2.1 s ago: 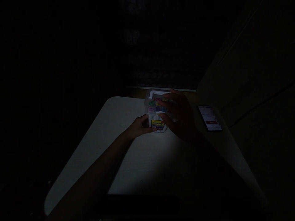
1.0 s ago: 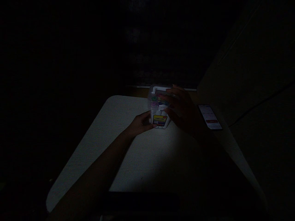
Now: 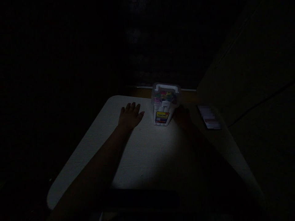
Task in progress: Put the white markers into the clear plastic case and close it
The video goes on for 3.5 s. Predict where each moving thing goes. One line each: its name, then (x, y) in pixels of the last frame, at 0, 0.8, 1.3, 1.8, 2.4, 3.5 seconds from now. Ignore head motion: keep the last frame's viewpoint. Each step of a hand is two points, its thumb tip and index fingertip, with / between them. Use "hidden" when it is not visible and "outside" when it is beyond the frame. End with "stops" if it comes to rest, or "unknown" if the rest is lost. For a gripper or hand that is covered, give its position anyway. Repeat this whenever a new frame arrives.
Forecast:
left hand: (143, 113)/(139, 105) (142, 112)/(140, 105) (145, 114)/(146, 104) (160, 124)/(156, 110) (159, 120)/(155, 107) (159, 121)/(156, 108)

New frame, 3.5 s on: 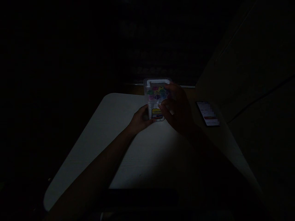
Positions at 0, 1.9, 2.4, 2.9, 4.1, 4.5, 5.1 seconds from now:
clear plastic marker case: (158, 102) (164, 118) (162, 115) (161, 113) (153, 109) (149, 110) (145, 109)
bunch of white markers: hidden (166, 112) (164, 109) (162, 106) (154, 106) (150, 107) (152, 109)
left hand: (157, 120)/(154, 107) (155, 134)/(159, 124) (155, 132)/(158, 120) (157, 132)/(156, 117) (143, 114)/(136, 98) (136, 108)/(134, 98) (139, 113)/(131, 97)

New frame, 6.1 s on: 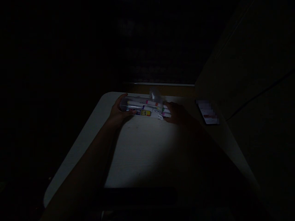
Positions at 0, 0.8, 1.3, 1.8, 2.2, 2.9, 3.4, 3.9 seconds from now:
clear plastic marker case: (141, 107) (136, 105) (136, 105) (136, 105) (136, 105) (134, 104) (136, 108) (135, 107)
bunch of white markers: (152, 107) (172, 109) (173, 115) (174, 115) (175, 116) (177, 118) (178, 114) (178, 114)
left hand: (136, 113)/(127, 95) (132, 111)/(122, 96) (132, 111)/(122, 96) (132, 111)/(122, 97) (132, 111)/(122, 97) (129, 110)/(119, 96) (129, 111)/(124, 97) (128, 110)/(123, 95)
right hand: (166, 118)/(164, 104) (176, 117)/(174, 108) (166, 127)/(166, 106) (166, 118)/(165, 107) (168, 116)/(164, 108) (167, 113)/(163, 103) (156, 118)/(153, 109) (160, 118)/(157, 109)

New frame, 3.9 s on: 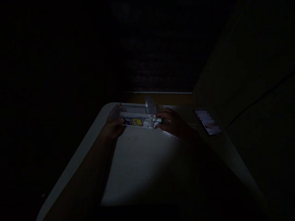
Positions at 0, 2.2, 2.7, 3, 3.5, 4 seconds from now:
left hand: (126, 120)/(121, 105) (123, 114)/(116, 102) (123, 114)/(117, 101) (123, 116)/(115, 100) (122, 116)/(120, 101) unknown
right hand: (157, 126)/(154, 118) (196, 134)/(195, 130) (185, 128)/(184, 122) (174, 137)/(173, 122) (163, 125)/(158, 117) (171, 118)/(166, 115)

